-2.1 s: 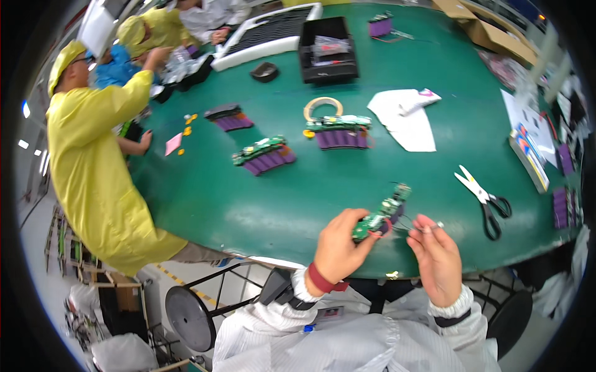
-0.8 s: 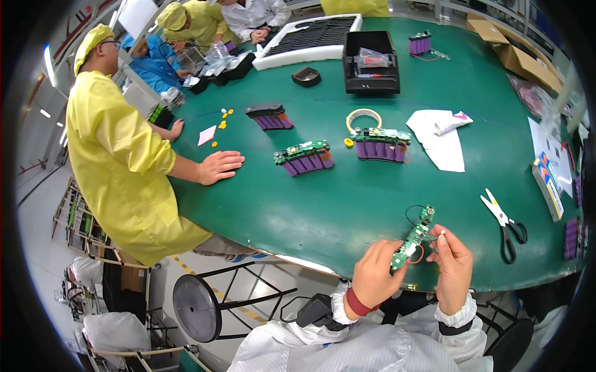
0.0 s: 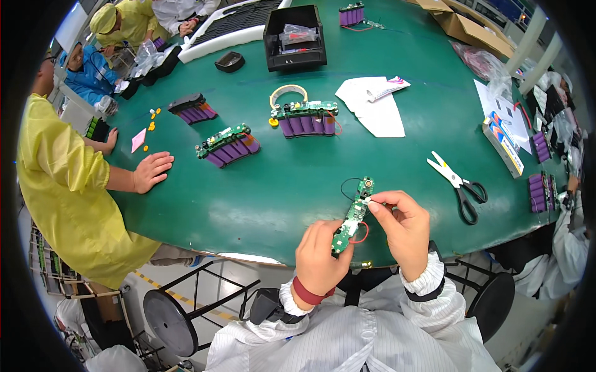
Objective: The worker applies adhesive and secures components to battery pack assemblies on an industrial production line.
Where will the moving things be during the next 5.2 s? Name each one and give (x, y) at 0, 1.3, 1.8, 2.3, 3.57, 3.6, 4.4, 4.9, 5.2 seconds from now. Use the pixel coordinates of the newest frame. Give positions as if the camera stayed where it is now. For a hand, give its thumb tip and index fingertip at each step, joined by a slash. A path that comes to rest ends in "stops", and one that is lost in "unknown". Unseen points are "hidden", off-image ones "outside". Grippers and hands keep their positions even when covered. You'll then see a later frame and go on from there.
purple battery pack with green circuit board: (353, 217) (349, 212) (357, 209) (355, 207) (344, 208) stops
left hand: (350, 236)/(340, 225) (354, 215)/(350, 204) (359, 212)/(353, 204) (354, 218)/(354, 207) (359, 224)/(366, 214) (359, 224)/(365, 214) (368, 232)/(369, 219) (318, 121)/(303, 106) (321, 93)/(301, 102)
right hand: (373, 206)/(372, 199) (367, 208)/(371, 202) (390, 214)/(388, 209) (392, 213)/(381, 206) (378, 206)/(376, 199) (378, 206)/(376, 199) (380, 204)/(382, 195) (380, 207)/(381, 198) (375, 211)/(376, 202)

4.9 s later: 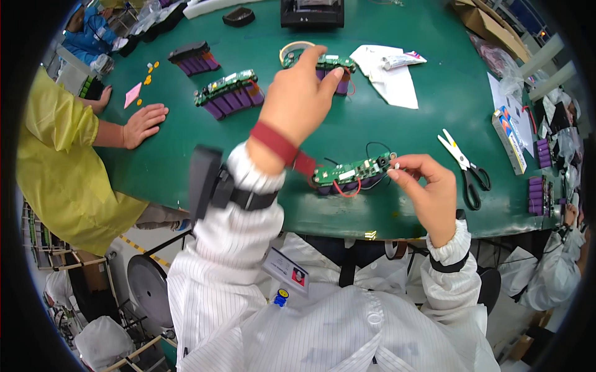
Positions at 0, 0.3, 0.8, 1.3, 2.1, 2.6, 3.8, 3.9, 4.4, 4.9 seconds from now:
purple battery pack with green circuit board: (354, 175) (354, 175) (354, 175) (354, 175) (354, 175) (354, 175) (350, 145) (348, 140) (331, 146) (352, 172)
purple battery pack with green circuit board: (321, 73) (321, 73) (337, 70) (338, 64) (333, 66) stops
left hand: (335, 75)/(320, 59) (338, 52)/(313, 60) (324, 72)/(330, 36) (319, 67)/(329, 38) (376, 189)/(371, 180) (357, 179)/(349, 178) (360, 178)/(357, 171) (357, 173)/(355, 169) (328, 161)/(293, 128) (339, 181)/(332, 144)
right hand: (392, 174)/(394, 165) (387, 178)/(389, 168) (385, 177)/(387, 166) (383, 182)/(384, 171) (376, 189)/(381, 175) (368, 188)/(374, 181) (375, 176)/(378, 172) (371, 175)/(375, 171) (369, 152)/(376, 136) (384, 184)/(382, 160)

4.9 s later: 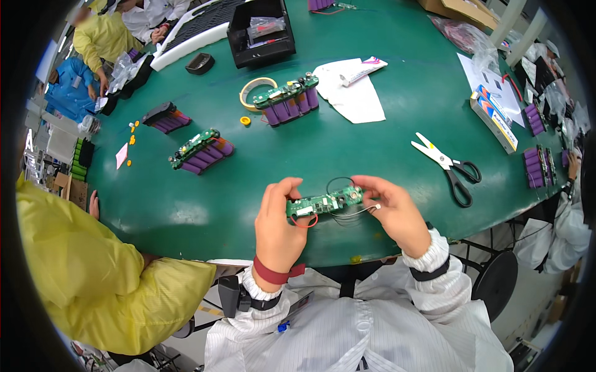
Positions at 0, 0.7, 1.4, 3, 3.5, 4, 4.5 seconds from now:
left hand: (314, 214)/(296, 184) (323, 210)/(321, 199) (318, 205)/(318, 198) (327, 198)/(323, 198) (324, 204)/(321, 201) (324, 206)/(323, 202) (326, 202)/(325, 194)
right hand: (360, 207)/(355, 183) (340, 209)/(340, 202) (338, 200)/(337, 195) (352, 187)/(348, 182) (356, 213)/(357, 201) (347, 211)/(347, 204) (343, 207)/(343, 198)

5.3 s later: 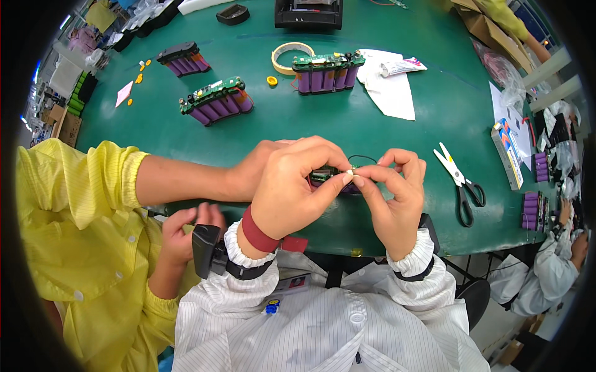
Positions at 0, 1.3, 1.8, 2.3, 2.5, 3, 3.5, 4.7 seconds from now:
purple battery pack with green circuit board: (331, 179) (305, 162) stops
left hand: (345, 179)/(344, 170) (328, 263)/(339, 260) (303, 168)/(311, 163) (329, 253)/(337, 250) (330, 262)/(337, 260) (330, 262)/(338, 260) (333, 261)/(339, 258) (279, 180)/(283, 177)

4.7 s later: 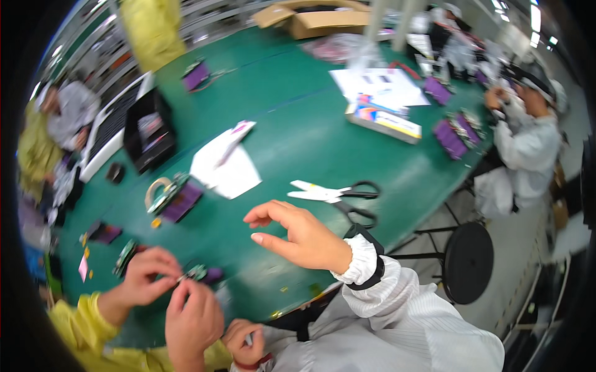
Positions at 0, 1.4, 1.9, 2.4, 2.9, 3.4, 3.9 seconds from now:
purple battery pack with green circuit board: (452, 138) (427, 127) (282, 232) (278, 234) stops
left hand: (193, 291)/(193, 288) (221, 305)/(208, 294) (267, 314)/(266, 308) (248, 319)/(241, 311) (235, 312)/(218, 305) (265, 318)/(264, 313) (307, 264)/(304, 247)
right hand: (257, 240)/(253, 222) (448, 138)/(451, 121) (301, 235)/(294, 219) (302, 247)/(282, 199) (368, 170)/(361, 160) (359, 180)/(355, 170) (332, 211)/(324, 206)

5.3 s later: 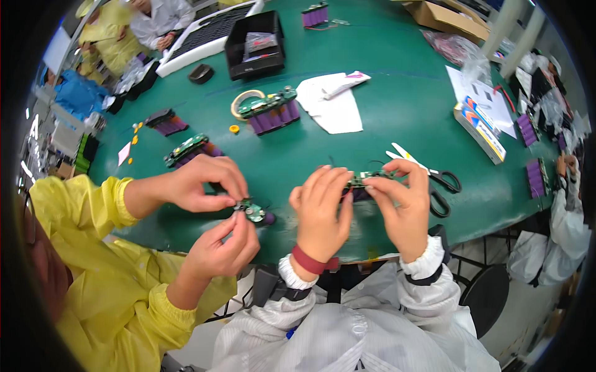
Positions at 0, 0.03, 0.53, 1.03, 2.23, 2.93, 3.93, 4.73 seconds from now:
left hand: (346, 198)/(349, 174) (348, 198)/(350, 175) (371, 201)/(363, 175) (367, 203)/(356, 179) (349, 194)/(351, 179) (357, 194)/(354, 180) (351, 170)/(345, 177) (356, 172)/(350, 178)
right hand: (375, 190)/(372, 180) (375, 190)/(372, 179) (378, 186)/(378, 177) (372, 185)/(373, 176) (358, 207)/(361, 204) (366, 185)/(378, 166) (380, 179)/(381, 168) (358, 206)/(359, 202)

